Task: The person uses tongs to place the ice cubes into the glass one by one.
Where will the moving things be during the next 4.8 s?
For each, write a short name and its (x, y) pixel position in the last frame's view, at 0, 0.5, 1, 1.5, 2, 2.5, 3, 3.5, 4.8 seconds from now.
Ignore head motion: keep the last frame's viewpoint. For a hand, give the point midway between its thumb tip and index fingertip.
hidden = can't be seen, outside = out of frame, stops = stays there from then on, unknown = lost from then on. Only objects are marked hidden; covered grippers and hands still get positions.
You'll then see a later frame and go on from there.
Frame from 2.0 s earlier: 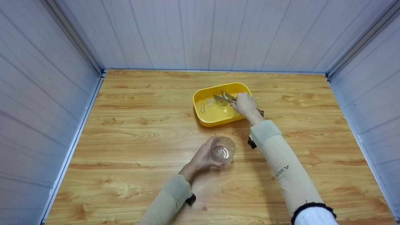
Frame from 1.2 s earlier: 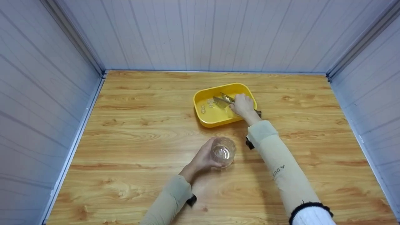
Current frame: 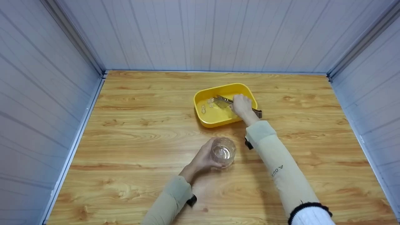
metal tongs: (232, 103) (232, 103) (232, 103) (234, 102) (238, 103) (243, 104) (248, 110) (252, 116) (260, 144)
right hand: (230, 104) (230, 105) (231, 105) (233, 106) (235, 106) (240, 107) (243, 111) (246, 117) (252, 143)

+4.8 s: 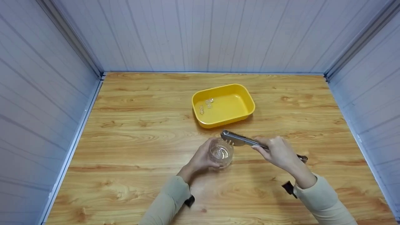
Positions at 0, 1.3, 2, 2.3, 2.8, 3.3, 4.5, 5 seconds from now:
metal tongs: (258, 144) (256, 151) (254, 146) (254, 138) (252, 128) (247, 118) (231, 111) (226, 110)
right hand: (250, 143) (247, 151) (247, 145) (246, 139) (244, 128) (240, 118) (227, 112) (223, 112)

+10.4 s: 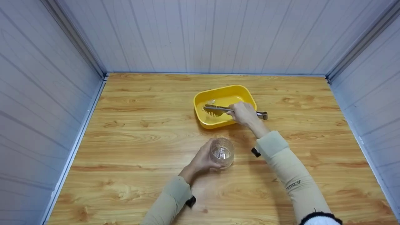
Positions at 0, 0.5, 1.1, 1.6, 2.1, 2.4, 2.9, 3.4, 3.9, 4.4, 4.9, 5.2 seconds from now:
metal tongs: (231, 110) (235, 111) (242, 113) (248, 118) (253, 126) (255, 133) (255, 140) (256, 145) stops
right hand: (228, 112) (232, 113) (237, 114) (241, 119) (247, 127) (247, 133) (248, 140) (249, 144) stops

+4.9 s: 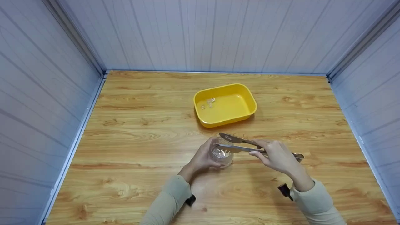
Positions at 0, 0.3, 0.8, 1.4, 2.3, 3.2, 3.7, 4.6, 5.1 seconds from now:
metal tongs: (256, 148) (254, 146) (252, 139) (250, 128) (243, 114) (238, 110) (233, 108) (228, 106) (227, 106)
right hand: (249, 147) (248, 144) (246, 138) (243, 128) (238, 115) (234, 111) (230, 110) (226, 109) (225, 110)

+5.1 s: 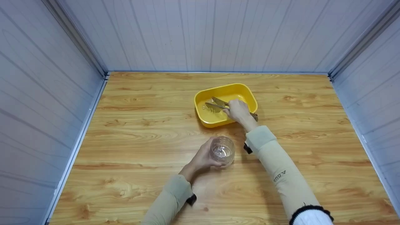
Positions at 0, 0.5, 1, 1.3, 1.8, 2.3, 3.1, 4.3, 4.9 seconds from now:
metal tongs: (227, 106) (227, 106) (226, 106) (226, 106) (226, 106) (226, 106) (229, 106) (239, 109) (232, 107)
right hand: (225, 110) (225, 109) (225, 108) (225, 108) (224, 109) (225, 109) (227, 109) (234, 110) (230, 110)

